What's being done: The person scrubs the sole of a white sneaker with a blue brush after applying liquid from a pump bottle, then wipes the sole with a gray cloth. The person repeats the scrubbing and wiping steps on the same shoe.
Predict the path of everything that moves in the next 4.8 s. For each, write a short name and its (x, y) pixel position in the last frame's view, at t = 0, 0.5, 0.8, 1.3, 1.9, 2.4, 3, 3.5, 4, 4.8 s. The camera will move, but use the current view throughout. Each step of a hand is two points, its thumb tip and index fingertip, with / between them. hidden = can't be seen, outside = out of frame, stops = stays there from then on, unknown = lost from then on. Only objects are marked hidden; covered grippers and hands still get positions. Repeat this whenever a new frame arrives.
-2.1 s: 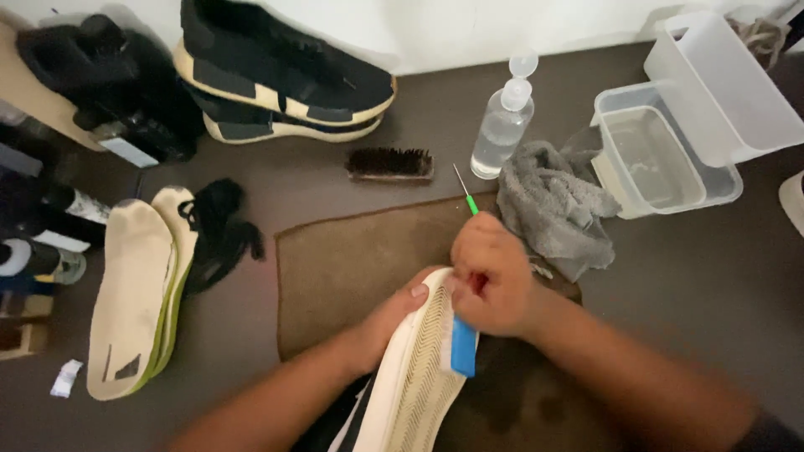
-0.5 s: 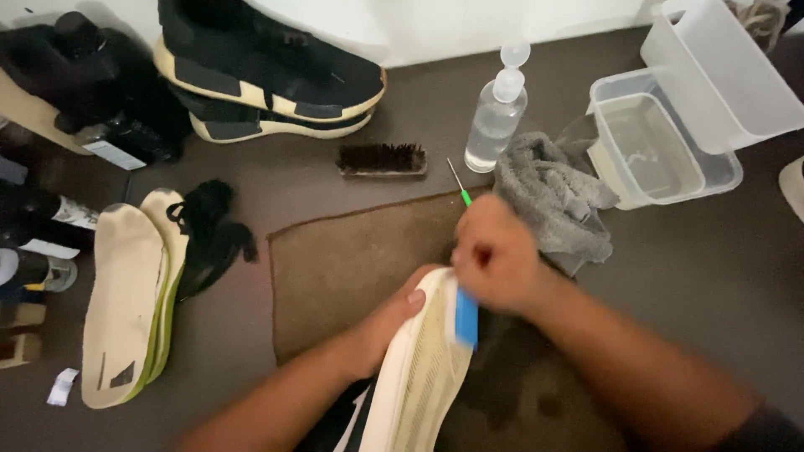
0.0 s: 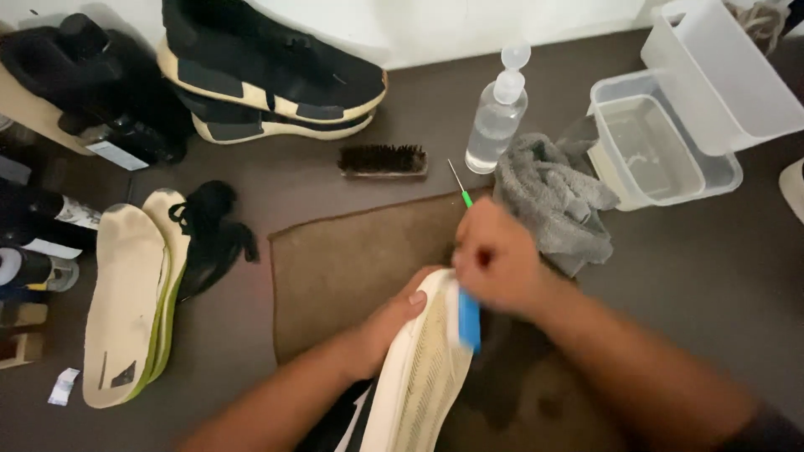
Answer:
white-soled sneaker: (415, 372) (414, 373) (420, 371) (419, 371) (408, 378) (405, 380) (415, 381) (413, 379) (407, 382) (393, 391)
blue scrub brush: (469, 314) (466, 320) (467, 290) (463, 295) (459, 354) (454, 360) (458, 311) (453, 335) (446, 362) (426, 427)
right hand: (459, 247)/(470, 265) (456, 251)/(470, 267) (464, 228)/(478, 244) (459, 236)/(479, 250) (440, 290)/(462, 296) (445, 289)/(464, 300) (457, 250)/(479, 263) (448, 263)/(468, 281) (453, 283)/(460, 295) (416, 368)/(448, 365)

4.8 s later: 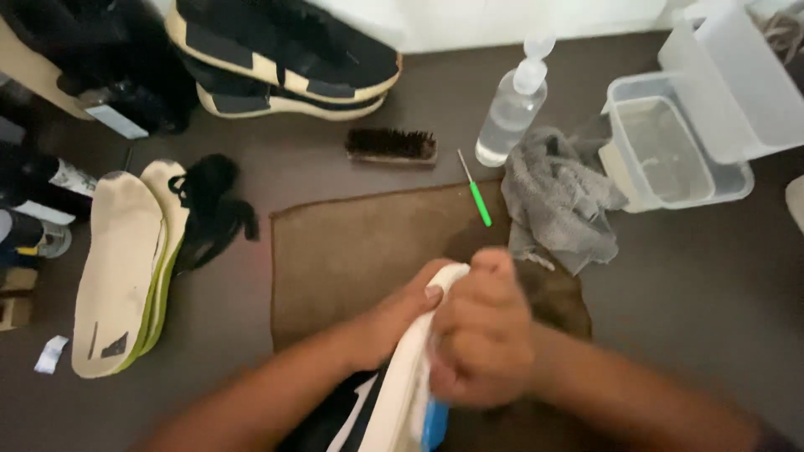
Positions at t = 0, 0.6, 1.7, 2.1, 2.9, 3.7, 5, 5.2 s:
white-soled sneaker: (396, 380) (402, 378) (403, 382) (398, 382) (410, 374) (412, 374) (405, 377) (403, 374)
blue scrub brush: (435, 418) (447, 356) (453, 367) (446, 399) (456, 331) (462, 331) (450, 356) (453, 358)
left hand: (446, 283)/(471, 265) (436, 282)/(464, 273) (443, 284)/(465, 258) (437, 267)/(460, 244) (438, 278)/(461, 256) (439, 280)/(462, 257) stops
right hand: (427, 358)/(459, 357) (456, 280)/(466, 294) (453, 291)/(492, 305) (433, 321)/(464, 333) (456, 261)/(474, 279) (463, 260)/(482, 282) (451, 272)/(476, 289) (445, 286)/(472, 302)

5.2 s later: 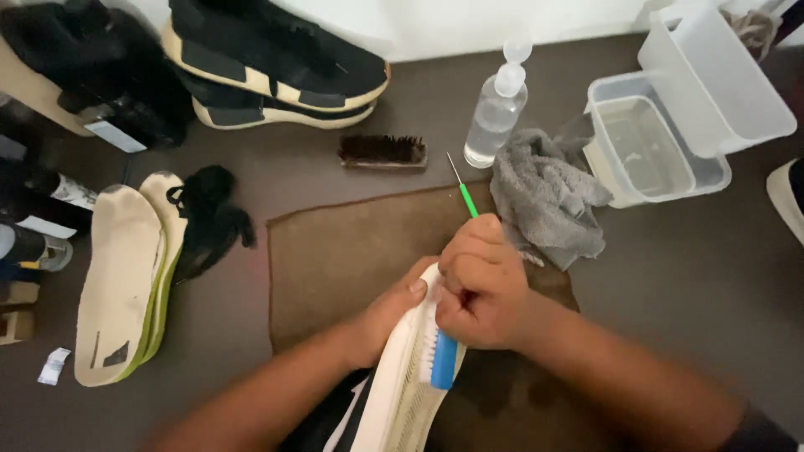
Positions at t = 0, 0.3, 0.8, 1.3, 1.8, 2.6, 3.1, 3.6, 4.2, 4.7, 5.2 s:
blue scrub brush: (443, 353) (460, 314) (465, 289) (465, 289) (467, 288) (464, 321) (460, 339) (457, 345) (471, 305) (470, 317) (472, 319)
left hand: (426, 283)/(450, 260) (430, 283)/(453, 262) (417, 278)/(442, 254) (419, 271)/(443, 256) (433, 247)/(447, 255) (429, 273)/(448, 246) (427, 248)/(451, 246) (426, 273)/(441, 250) (412, 264)/(437, 243) (414, 269)/(438, 242) (417, 256)/(447, 254)
right hand: (435, 284)/(460, 298) (450, 253)/(466, 266) (464, 232)/(482, 247) (466, 233)/(483, 245) (470, 233)/(488, 246) (462, 252)/(474, 269) (455, 270)/(467, 288) (448, 282)/(472, 296) (472, 248)/(490, 259) (469, 259)/(492, 271) (468, 260)/(491, 272)

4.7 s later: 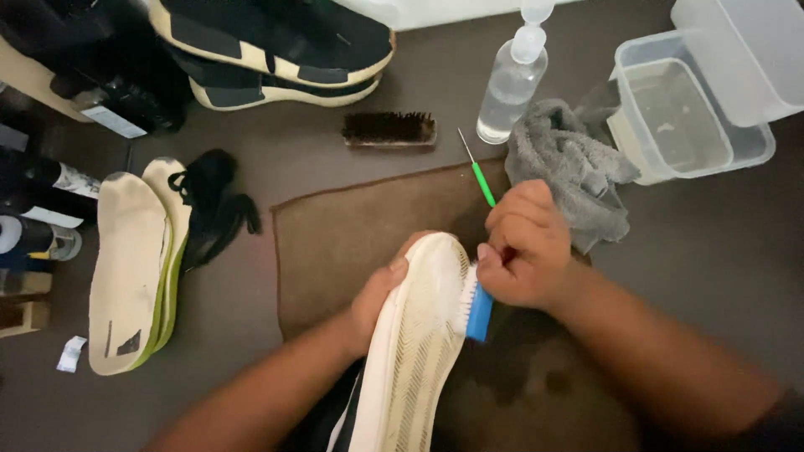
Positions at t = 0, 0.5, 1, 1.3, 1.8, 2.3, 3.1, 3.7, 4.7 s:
blue scrub brush: (479, 306) (481, 308) (478, 322) (464, 366) (469, 369) (469, 346) (479, 267) (473, 321) (478, 264)
left hand: (420, 256)/(445, 225) (423, 242)/(455, 237) (409, 256)/(437, 226) (416, 260)/(445, 228) (408, 250)/(439, 228) (424, 259)/(453, 231) (424, 263)/(452, 230) (425, 259)/(450, 245) (426, 256)/(456, 238)
right hand: (478, 246)/(503, 257) (477, 246)/(502, 258) (483, 256)/(507, 268) (454, 308)/(481, 311) (450, 304)/(476, 312) (457, 279)/(475, 291) (480, 208)/(498, 222) (450, 259)/(468, 268) (477, 206)/(495, 222)

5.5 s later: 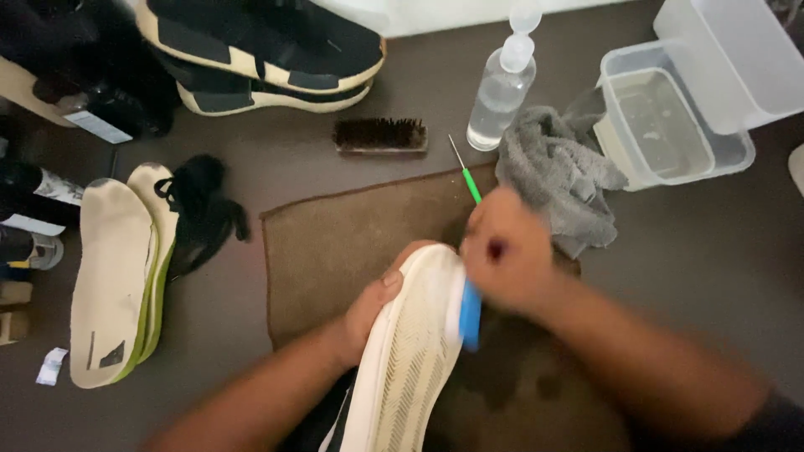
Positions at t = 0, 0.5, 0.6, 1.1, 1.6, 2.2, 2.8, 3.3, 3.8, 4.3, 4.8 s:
white-soled sneaker: (402, 354) (401, 352) (402, 352) (405, 355) (409, 356) (402, 359) (409, 359) (412, 361) (406, 363) (398, 372) (392, 376)
blue scrub brush: (470, 309) (467, 325) (472, 293) (472, 270) (470, 261) (464, 325) (468, 285) (461, 294) (455, 319) (445, 360) (437, 381)
left hand: (420, 255)/(448, 235) (397, 254)/(439, 229) (403, 256)/(440, 232) (408, 270)/(438, 233) (415, 268)/(447, 236) (422, 282)/(451, 248) (420, 275)/(452, 247) (427, 272)/(455, 244) (426, 274)/(460, 248) (429, 274)/(463, 251) (426, 278)/(463, 270)
right hand: (464, 235)/(480, 254) (454, 255)/(472, 269) (468, 227)/(481, 242) (467, 209)/(485, 223) (469, 198)/(492, 219) (445, 252)/(468, 264) (459, 222)/(484, 236) (454, 224)/(474, 240) (440, 248)/(464, 263) (434, 287)/(465, 296) (434, 294)/(452, 313)

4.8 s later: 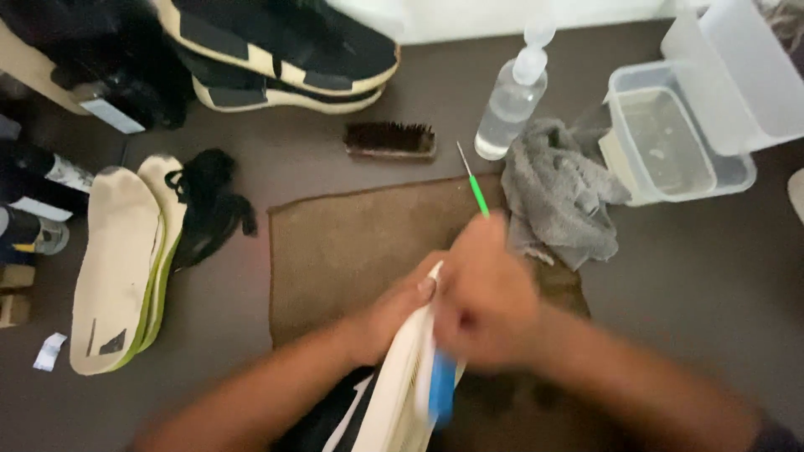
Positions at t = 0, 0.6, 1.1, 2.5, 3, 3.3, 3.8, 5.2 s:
white-soled sneaker: (393, 375) (398, 373) (402, 369) (403, 364) (408, 363) (403, 361) (402, 361) (407, 353)
blue scrub brush: (441, 380) (444, 349) (443, 323) (446, 334) (458, 305) (456, 333) (458, 362) (481, 312)
left hand: (431, 280)/(467, 275) (427, 277)/(462, 262) (429, 276)/(461, 263) (423, 276)/(452, 250) (428, 270)/(454, 247) (432, 277)/(454, 246) (430, 278)/(450, 249) (413, 262)/(448, 240)
right hand: (442, 295)/(458, 315) (453, 268)/(465, 285) (458, 249)/(467, 266) (453, 265)/(473, 282) (467, 237)/(483, 257) (460, 261)/(480, 280) (461, 280)/(480, 292) (479, 253)/(499, 266)

